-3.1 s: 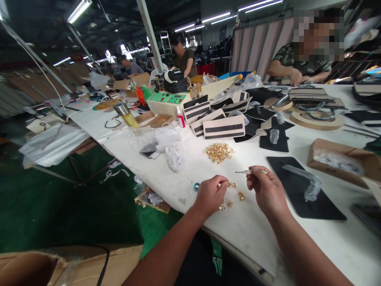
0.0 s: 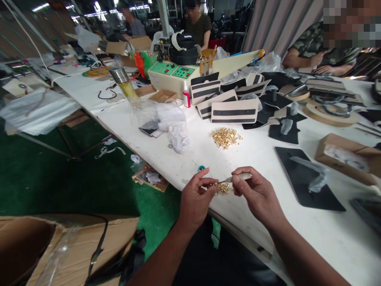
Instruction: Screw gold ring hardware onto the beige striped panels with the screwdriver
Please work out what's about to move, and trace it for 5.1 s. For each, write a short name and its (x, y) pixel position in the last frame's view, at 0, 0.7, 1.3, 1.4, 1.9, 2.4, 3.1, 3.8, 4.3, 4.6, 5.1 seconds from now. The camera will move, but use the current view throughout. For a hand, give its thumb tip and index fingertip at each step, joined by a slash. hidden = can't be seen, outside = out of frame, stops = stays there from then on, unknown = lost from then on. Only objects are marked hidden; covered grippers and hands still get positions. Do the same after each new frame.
small awl with a pale handle: (237, 177) (269, 166) (289, 163) (290, 162) (283, 166) (275, 174) (273, 174) (271, 173) (269, 173) (270, 172) (280, 167)
gold ring fitting: hidden hidden hidden hidden (240, 169) (244, 176) (244, 176) (242, 177) (243, 177) (243, 177) (233, 180)
left hand: (219, 186)/(209, 170) (220, 186)/(223, 177) (250, 175)/(245, 180) (249, 176)/(245, 179) (246, 171)/(238, 167) (253, 180)/(238, 178) (254, 181)/(239, 179) (248, 181)/(236, 178) (248, 180)/(238, 176) (246, 179)/(237, 176) (240, 182)/(240, 181)
right hand: (233, 177)/(233, 177) (270, 164)/(267, 168) (293, 158)/(284, 165) (293, 157)/(284, 164) (287, 160)/(278, 167) (275, 171)/(268, 175) (272, 172)/(265, 174) (272, 169)/(264, 173) (271, 166)/(265, 173) (271, 166)/(266, 173) (283, 160)/(276, 168)

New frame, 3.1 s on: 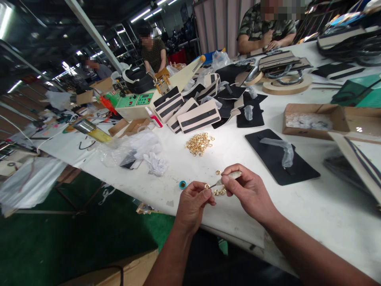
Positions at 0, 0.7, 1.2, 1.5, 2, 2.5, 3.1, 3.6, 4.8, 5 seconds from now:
small awl with a pale handle: (226, 178) (226, 176) (227, 175) (228, 174) (236, 166) (240, 164) (228, 174) (228, 175) (232, 168) (236, 165)
gold ring fitting: hidden hidden hidden hidden hidden (223, 184) (207, 182) (209, 182) (207, 181) (209, 186)
left hand: (212, 190)/(206, 190) (211, 190)/(206, 189) (212, 189)/(207, 187) (212, 188)/(207, 186) (215, 189)/(217, 187) (224, 184)/(224, 186) (209, 181)/(205, 179) (209, 184)/(201, 181) (208, 184)/(204, 178) (212, 187)/(212, 180)
right hand: (222, 178)/(223, 179) (223, 173)/(224, 177) (224, 169)/(226, 176) (225, 169)/(227, 175) (234, 159)/(235, 167) (236, 158)/(237, 165) (225, 168)/(227, 175) (224, 172)/(226, 177) (232, 162)/(231, 168) (236, 158)/(235, 165)

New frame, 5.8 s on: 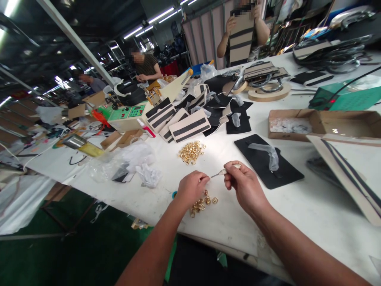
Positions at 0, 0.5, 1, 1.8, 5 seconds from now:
small awl with a pale handle: (226, 170) (221, 177) (222, 177) (220, 178) (170, 178)
gold ring fitting: (208, 178) (205, 184) (206, 185) (205, 189) hidden
left hand: (207, 178)/(209, 181) (205, 186)/(206, 187) (206, 187)/(207, 187) (202, 190)/(206, 191) (229, 278)/(227, 264)
right hand: (226, 164)/(226, 171) (219, 172)/(220, 177) (219, 172)/(220, 177) (216, 173)/(220, 181) unknown

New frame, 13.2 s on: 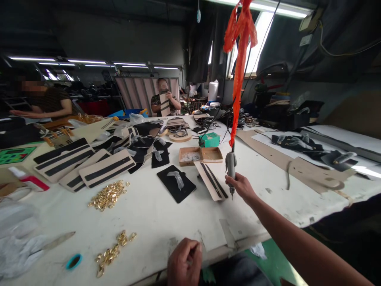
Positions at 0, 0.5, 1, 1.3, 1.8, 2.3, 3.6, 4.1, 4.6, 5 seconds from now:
beige striped panel with black face and wrapped handle: (211, 180) (211, 180) (211, 180) (209, 178) (213, 178) (194, 216) outside outside outside outside
gold ring fitting: hidden hidden hidden hidden hidden hidden (133, 247) (145, 262) (157, 283) (171, 280)
right hand: (226, 176)/(228, 180) (227, 171)/(230, 173) (220, 185)/(224, 173) (210, 192)/(209, 181) (229, 183)/(227, 179) (209, 208)/(204, 207) (137, 246)/(135, 247) (143, 266)/(148, 264) (163, 283)/outside (176, 279)/outside

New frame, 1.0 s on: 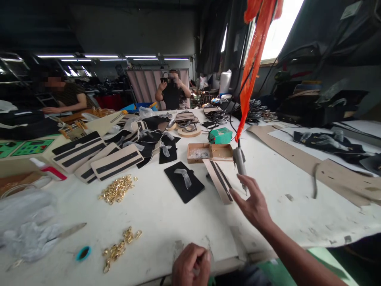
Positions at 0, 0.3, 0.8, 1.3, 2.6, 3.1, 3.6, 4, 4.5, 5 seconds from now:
beige striped panel with black face and wrapped handle: (218, 180) (219, 178) (224, 179) (202, 221) outside outside outside outside outside outside
gold ring fitting: hidden hidden hidden hidden (138, 245) (148, 271) outside outside outside outside
right hand: (232, 189)/(237, 174) (219, 194)/(218, 182) (243, 188)/(240, 181) (219, 216)/(213, 212) (143, 245)/(141, 245) (145, 276)/(151, 273) outside outside outside outside

